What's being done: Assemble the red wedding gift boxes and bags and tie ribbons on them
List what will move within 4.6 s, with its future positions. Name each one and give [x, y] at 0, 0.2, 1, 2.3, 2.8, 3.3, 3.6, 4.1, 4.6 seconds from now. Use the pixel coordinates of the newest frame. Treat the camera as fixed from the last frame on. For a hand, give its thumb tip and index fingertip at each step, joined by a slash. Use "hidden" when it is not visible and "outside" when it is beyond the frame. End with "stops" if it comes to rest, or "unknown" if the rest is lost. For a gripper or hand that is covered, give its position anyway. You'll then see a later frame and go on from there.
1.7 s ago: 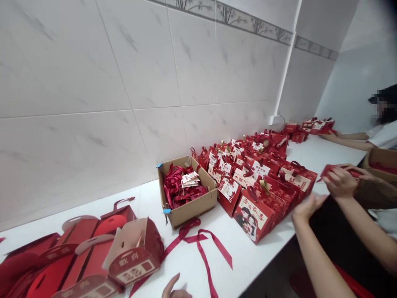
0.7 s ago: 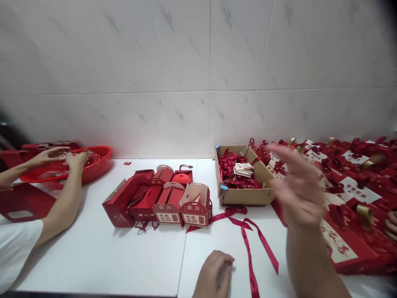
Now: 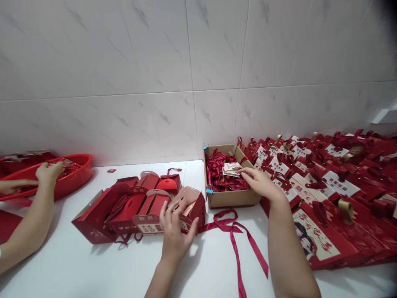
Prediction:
small red gift box: [188, 210] [195, 218] [205, 240] [192, 232] [192, 228] [194, 227] [191, 223] stops
dark red satin ribbon: hidden hidden hidden [246, 171] [253, 195] [264, 233] [264, 241] [251, 260] [231, 247]
left hand: [193, 217]/[187, 208] [190, 226]/[187, 220] [191, 242]/[189, 212] [179, 226]/[191, 221] [189, 227]/[185, 219] [198, 226]/[202, 227] [190, 220]/[193, 217] [196, 226]/[189, 213] [196, 225]/[193, 212]
right hand: [242, 173]/[237, 176] [236, 184]/[242, 193] [232, 192]/[238, 194] [250, 163]/[246, 151] unknown

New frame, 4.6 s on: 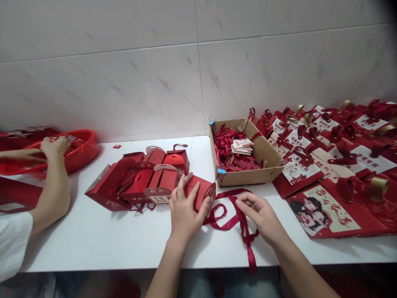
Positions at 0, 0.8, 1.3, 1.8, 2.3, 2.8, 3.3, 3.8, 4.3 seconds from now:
small red gift box: [200, 194] [210, 200] [211, 200] [211, 199] [213, 201] [212, 202] [212, 202] [211, 202] [211, 207]
dark red satin ribbon: [243, 219] [237, 219] [238, 220] [237, 221] [236, 221] [238, 219] [238, 217] [236, 224] [235, 224]
left hand: [205, 198]/[201, 186] [213, 206]/[206, 187] [215, 207]/[208, 189] [218, 207]/[213, 196] [220, 209]/[213, 197] [220, 208]/[213, 198] [221, 209]/[213, 197] [208, 203]/[216, 196] [213, 193]/[215, 199]
right hand: [235, 200]/[237, 207] [223, 197]/[231, 205] [226, 196]/[233, 203] [226, 196]/[233, 202] [226, 196]/[232, 203] [230, 198]/[234, 203] [230, 195]/[235, 201] [221, 197]/[227, 204] [223, 194]/[228, 200]

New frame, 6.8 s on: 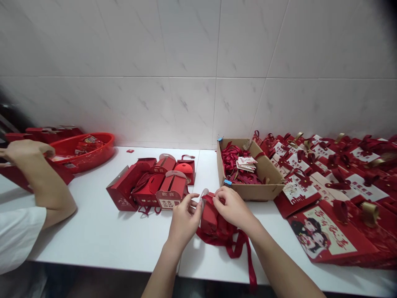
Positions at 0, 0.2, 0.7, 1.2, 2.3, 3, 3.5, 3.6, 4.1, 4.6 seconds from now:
small red gift box: [214, 218] [214, 218] [218, 215] [218, 217] [218, 217] [218, 217] [218, 217] [218, 217] [223, 220] [223, 221]
dark red satin ribbon: [223, 223] [222, 222] [217, 209] [216, 198] [222, 203] [220, 180] [222, 180] [223, 177] [228, 182] [236, 182]
left hand: [202, 201]/[201, 198] [203, 202]/[203, 198] [190, 184]/[190, 191] [160, 166]/[163, 172] [201, 158]/[193, 144] [228, 156]/[226, 155] [226, 170]/[219, 153] [226, 196]/[225, 176] [232, 213]/[225, 201] [231, 213]/[230, 188]
right hand: [214, 198]/[218, 208] [212, 198]/[215, 209] [235, 202]/[232, 197] [241, 210]/[245, 221] [254, 160]/[251, 164] [226, 160]/[222, 161] [231, 148]/[231, 162] [231, 149]/[231, 161] [236, 155]/[235, 166] [247, 150]/[245, 160]

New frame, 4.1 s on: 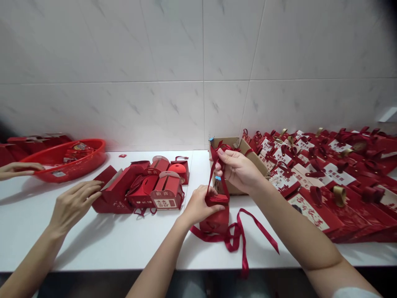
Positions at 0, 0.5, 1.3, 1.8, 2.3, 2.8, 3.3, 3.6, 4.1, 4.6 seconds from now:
dark red satin ribbon: [212, 175] [219, 175] [224, 178] [220, 180] [221, 185] [218, 192] [211, 187] [206, 181] [212, 181] [215, 173]
left hand: [222, 207]/[216, 196] [222, 207]/[220, 184] [222, 205]/[225, 200] [222, 206]/[228, 194] [224, 208]/[228, 198] [224, 208]/[229, 196] [226, 210]/[224, 190] [196, 170]/[215, 173] [215, 176]/[216, 174] [202, 171]/[203, 173]
right hand: [217, 151]/[219, 162] [227, 147]/[227, 156] [233, 144]/[234, 152] [228, 147]/[224, 156] [236, 181]/[238, 191] [231, 172]/[248, 180] [228, 174]/[230, 182] [228, 176]/[221, 177] [224, 174]/[219, 174] [237, 167]/[232, 163]

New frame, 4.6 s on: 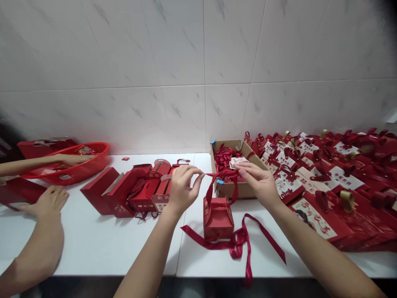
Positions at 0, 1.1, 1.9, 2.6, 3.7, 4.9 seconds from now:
dark red satin ribbon: [216, 177] [217, 204] [218, 212] [217, 206] [218, 208] [219, 210]
left hand: [203, 175]/[204, 177] [175, 204]/[172, 209] [169, 217]/[170, 220] [214, 211]/[215, 201] [210, 203]/[199, 214] [207, 206]/[198, 217]
right hand: [239, 171]/[234, 167] [264, 209]/[262, 211] [266, 215]/[269, 227] [219, 220]/[216, 198] [226, 208]/[238, 216] [234, 200]/[248, 219]

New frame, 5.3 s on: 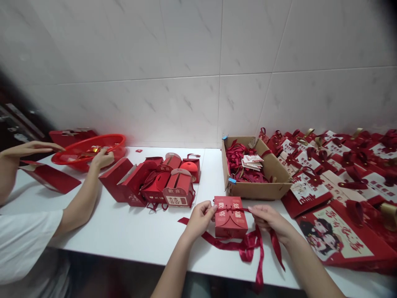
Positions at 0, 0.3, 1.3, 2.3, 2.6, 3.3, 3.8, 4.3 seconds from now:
dark red satin ribbon: [230, 209] [230, 210] [235, 203] [230, 207] [237, 198] [230, 205] [235, 215] [234, 215]
left hand: [218, 204]/[209, 215] [218, 205]/[208, 216] [238, 205]/[234, 210] [228, 203]/[224, 221] [231, 187]/[236, 191] [227, 206]/[226, 209] [230, 202]/[231, 205] [227, 213]/[232, 212]
right hand: [249, 207]/[259, 218] [246, 210]/[257, 231] [238, 207]/[236, 205] [233, 207]/[229, 208] [232, 207]/[230, 212] [235, 209]/[228, 206] [232, 207]/[231, 218] [233, 208]/[227, 216]

